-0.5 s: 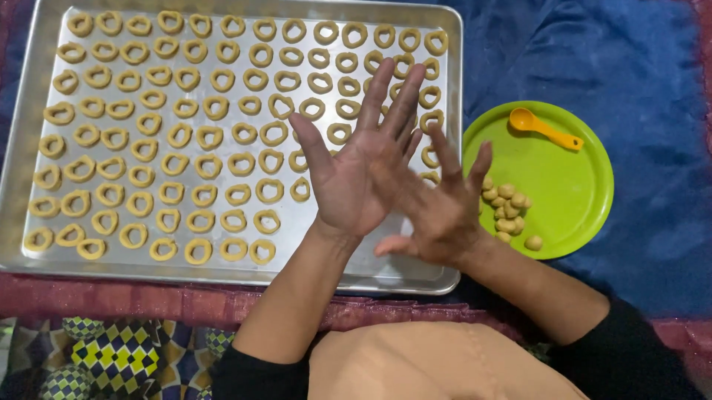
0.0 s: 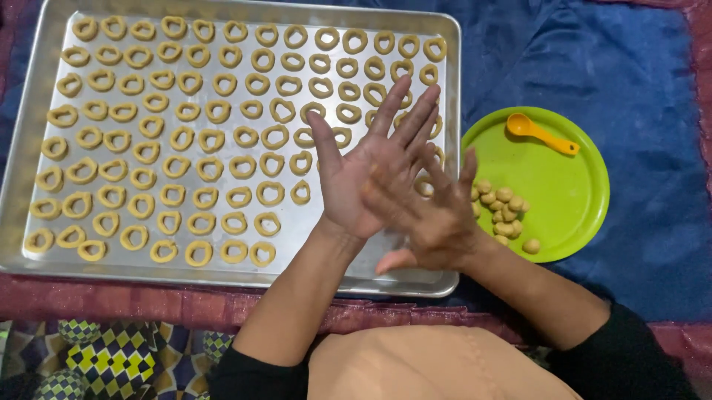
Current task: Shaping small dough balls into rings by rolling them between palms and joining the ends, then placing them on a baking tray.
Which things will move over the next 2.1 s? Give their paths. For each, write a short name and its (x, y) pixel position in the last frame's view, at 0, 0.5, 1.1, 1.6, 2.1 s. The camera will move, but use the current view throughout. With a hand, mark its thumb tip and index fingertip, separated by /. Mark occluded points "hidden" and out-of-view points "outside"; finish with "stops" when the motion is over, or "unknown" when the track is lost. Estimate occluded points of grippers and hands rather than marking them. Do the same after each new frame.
right hand: (371, 267)/(360, 186) (372, 245)/(374, 153) (374, 233)/(380, 143) (367, 241)/(368, 157) (367, 258)/(366, 167)

